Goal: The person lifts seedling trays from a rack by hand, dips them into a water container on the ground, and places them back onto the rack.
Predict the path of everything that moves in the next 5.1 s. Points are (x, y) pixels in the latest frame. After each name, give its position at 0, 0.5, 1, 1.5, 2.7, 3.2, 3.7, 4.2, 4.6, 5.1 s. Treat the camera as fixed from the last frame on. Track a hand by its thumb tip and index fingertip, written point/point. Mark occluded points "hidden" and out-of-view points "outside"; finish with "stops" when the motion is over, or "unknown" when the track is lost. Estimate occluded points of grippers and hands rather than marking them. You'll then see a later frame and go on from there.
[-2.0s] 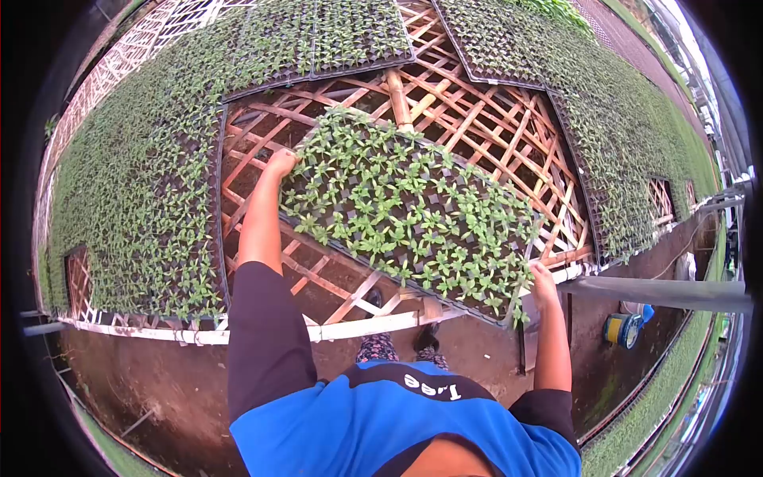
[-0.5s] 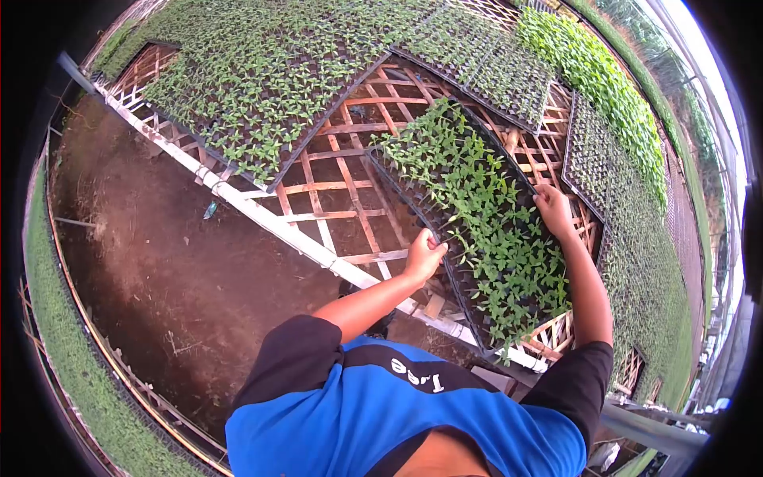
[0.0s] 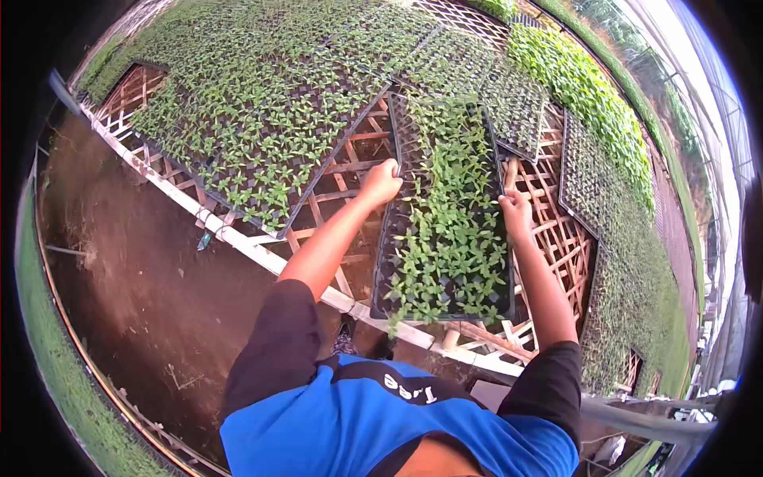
black seedling tray: (445, 215) (386, 179) (387, 177) (387, 177) (387, 177) (387, 177) (387, 177) (387, 177) (387, 177) hidden
black seedling tray: (583, 173) (583, 173) (583, 173) (583, 173) (617, 212) (629, 213) (650, 282) outside outside (495, 460)
left hand: (404, 188)/(395, 184) (343, 144)/(339, 137) (323, 135)/(320, 125) (456, 207)/(459, 198) (526, 273)/(527, 267) (502, 273)/(503, 267) (534, 293)/(544, 303) (529, 399)/(530, 403) (507, 460)/(509, 457) (510, 435)/(514, 433)
right hand: (505, 199)/(506, 193) (429, 206)/(431, 203) (422, 221)/(422, 215) (536, 211)/(534, 208) (641, 225)/(640, 232) (676, 219)/(676, 225) (738, 315)/(737, 312) outside outside outside

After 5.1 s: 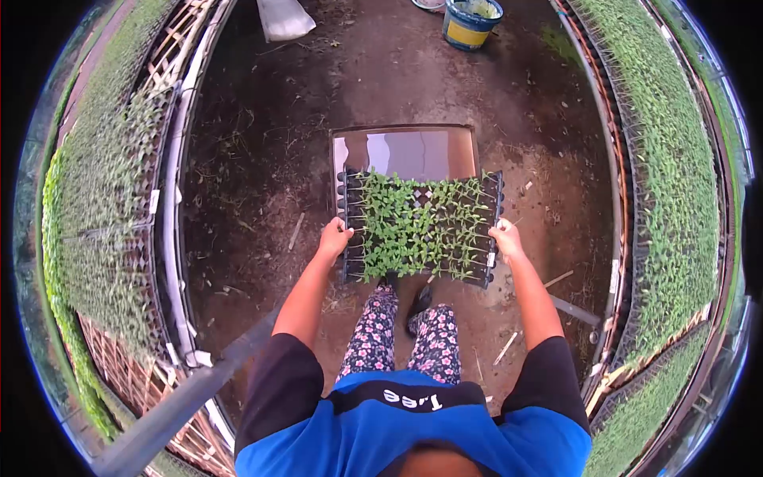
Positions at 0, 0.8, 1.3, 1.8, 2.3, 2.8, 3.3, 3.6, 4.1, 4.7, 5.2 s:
black seedling tray: (420, 227) (403, 177) (401, 175) (394, 171) (403, 171) (399, 172) (406, 177) (407, 177) (404, 174) (388, 121) (392, 178)
left hand: (352, 232)/(342, 232) (341, 183)/(337, 184) (351, 169)/(348, 163) (389, 171)/(385, 165) (380, 165)/(376, 159) (346, 165)/(341, 162) (334, 177)/(333, 179) (335, 175)/(335, 183) (350, 174)/(344, 178) (275, 134)/(274, 135) (290, 208)/(283, 207)
right hand: (490, 231)/(498, 234) (468, 172)/(473, 174) (455, 164)/(458, 158) (420, 172)/(420, 168) (415, 176)/(415, 173) (417, 176)/(418, 172) (478, 167)/(478, 165) (473, 177)/(471, 175) (463, 170)/(467, 173) (536, 116)/(530, 111) (516, 131)/(530, 134)

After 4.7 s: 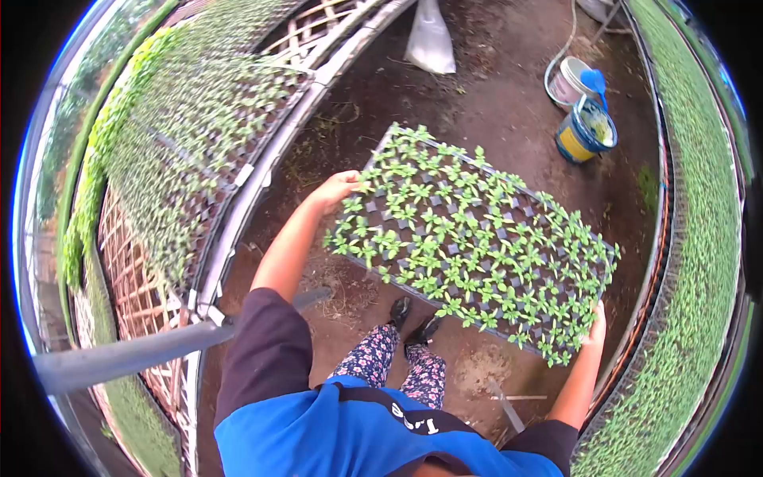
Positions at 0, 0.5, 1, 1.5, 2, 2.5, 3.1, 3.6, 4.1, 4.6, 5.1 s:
black seedling tray: (471, 238) (443, 298) (233, 475) (116, 403) (118, 323) (117, 325) (129, 322) (102, 290) (104, 251) stops
left hand: (368, 184)/(367, 182) (347, 270)/(342, 264) (182, 452)/(183, 450) (79, 366)/(77, 365) (97, 269)/(97, 268) (91, 313)/(92, 310) (127, 345)/(130, 350) (100, 306)/(101, 313) (96, 263)/(97, 267) (93, 276)/(92, 274) (113, 307)/(115, 306)
right hand: (591, 298)/(589, 290) (566, 309)/(574, 318) outside (162, 412)/(164, 416) (157, 376)/(161, 376) (135, 331)/(141, 331) (130, 298)/(132, 297) (99, 268)/(101, 265) (97, 228)/(100, 225) (111, 226)/(113, 222) (113, 280)/(117, 281)

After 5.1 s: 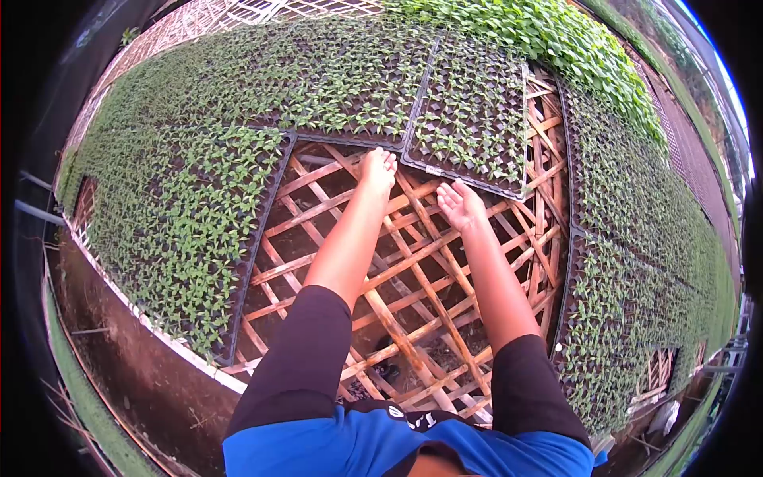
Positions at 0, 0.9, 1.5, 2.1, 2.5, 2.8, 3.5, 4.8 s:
black seedling tray: (470, 110) (472, 111) (475, 109) (487, 132) stops
black seedling tray: (602, 328) (602, 328) (602, 328) (602, 328) (602, 328) (584, 349) (616, 347) hidden
left hand: (378, 146)/(381, 150) (380, 147)/(377, 154) (380, 147)/(378, 152) (447, 295)/(448, 289) (476, 395)/(477, 386) (437, 462)/(440, 454) (442, 471)/(443, 465) unknown
right hand: (459, 182)/(453, 185) (455, 168)/(450, 172) (452, 168)/(448, 173) (501, 372)/(491, 365) outside (551, 439)/(549, 435) (640, 433)/(634, 438) unknown

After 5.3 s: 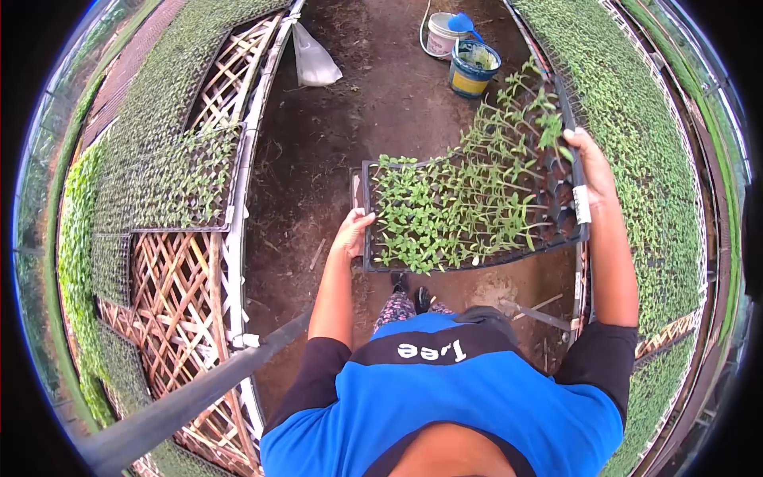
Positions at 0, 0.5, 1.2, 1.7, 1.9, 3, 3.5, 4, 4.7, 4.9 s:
black seedling tray: (471, 203) (421, 210) (413, 210) (413, 205) (413, 206) (414, 206) (412, 207) (413, 207) (414, 205) (415, 202)
left hand: (372, 215)/(369, 214) (371, 213)/(368, 211) (358, 213)/(356, 212) (367, 201)/(367, 196) (361, 205)/(360, 201) (355, 209)/(353, 208) (358, 209)/(354, 208) (357, 207)/(355, 207) (365, 204)/(361, 207) (378, 201)/(372, 203)
right hand: (567, 131)/(564, 130) (470, 203)/(474, 206) (471, 206)/(473, 208) (470, 193)/(472, 192) (481, 204)/(482, 204) (470, 209)/(467, 207) (470, 211)/(469, 209) (469, 210)/(469, 210) (465, 200)/(468, 204) (456, 198)/(458, 199)

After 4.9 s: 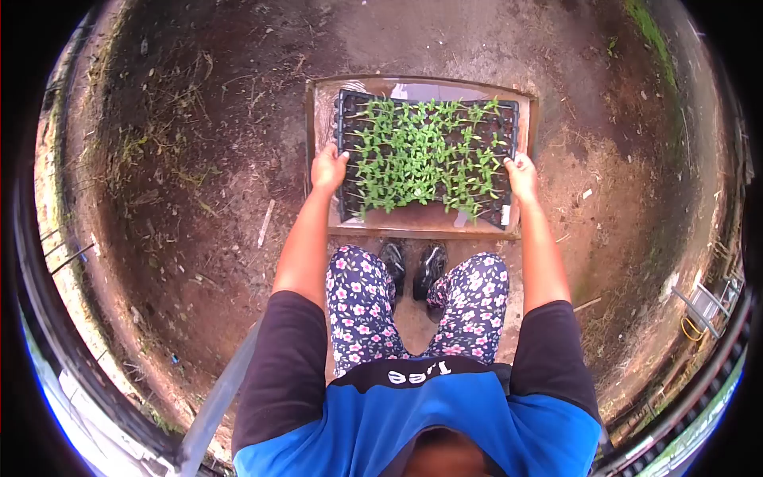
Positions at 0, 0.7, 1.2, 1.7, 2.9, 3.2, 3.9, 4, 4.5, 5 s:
black seedling tray: (423, 159) (435, 347) outside outside (181, 469) (184, 455) (183, 462) (183, 465) outside (201, 468)
left hand: (346, 154)/(335, 159) (216, 282)/(202, 279) outside outside (175, 470)/(173, 467) outside/(215, 476) outside (205, 476)/(210, 476) outside (212, 475)/outside
right hand: (506, 160)/(508, 162) (654, 295)/(662, 317) unknown

